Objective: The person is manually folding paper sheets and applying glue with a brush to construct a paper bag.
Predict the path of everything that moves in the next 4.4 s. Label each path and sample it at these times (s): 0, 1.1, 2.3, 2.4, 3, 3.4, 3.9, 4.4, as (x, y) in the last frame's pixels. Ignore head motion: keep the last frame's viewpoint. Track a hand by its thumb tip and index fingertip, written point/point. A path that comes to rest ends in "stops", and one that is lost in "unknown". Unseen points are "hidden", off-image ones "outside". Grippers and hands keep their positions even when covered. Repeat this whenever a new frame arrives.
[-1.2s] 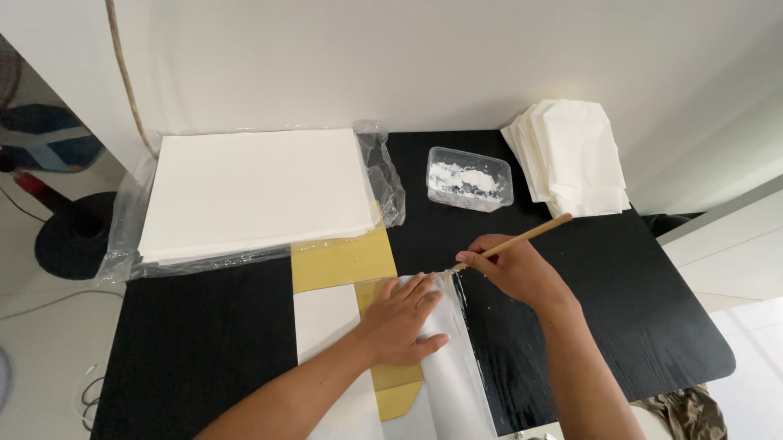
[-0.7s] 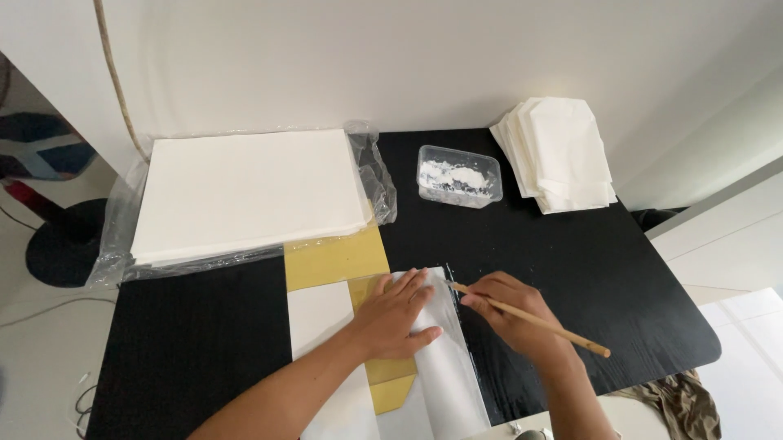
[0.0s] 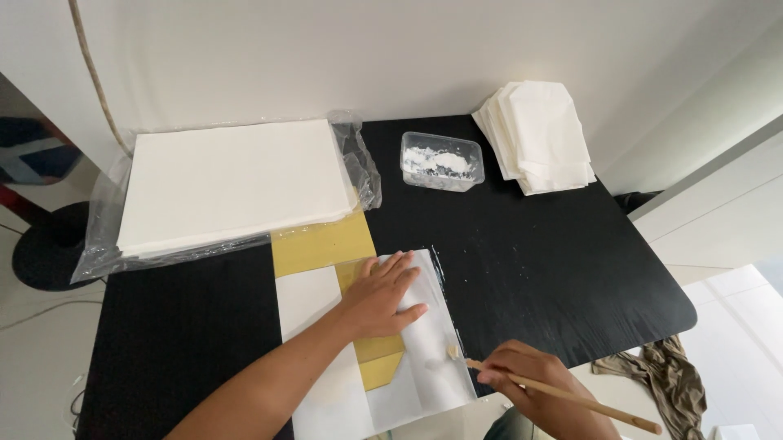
wooden glue brush: (555, 392) (554, 375) (544, 249) (527, 228) (481, 186) stops
partly folded white paper sheet: (423, 342) (423, 342) (423, 342) (423, 342) (423, 342) (426, 327) (433, 336) (428, 330)
left hand: (426, 306)/(420, 271) (423, 307)/(418, 272) (421, 282)/(405, 252) (418, 281)/(407, 251) (421, 278)/(407, 248) (402, 270)/(401, 245) (392, 257)/(394, 234) (406, 258)/(383, 224)
right hand: (481, 378)/(474, 375) (482, 361)/(474, 354) (495, 220)/(496, 215) (495, 199)/(489, 196) (459, 167)/(460, 186) (466, 228)/(476, 219) (514, 330)/(502, 322) (508, 320)/(449, 306)

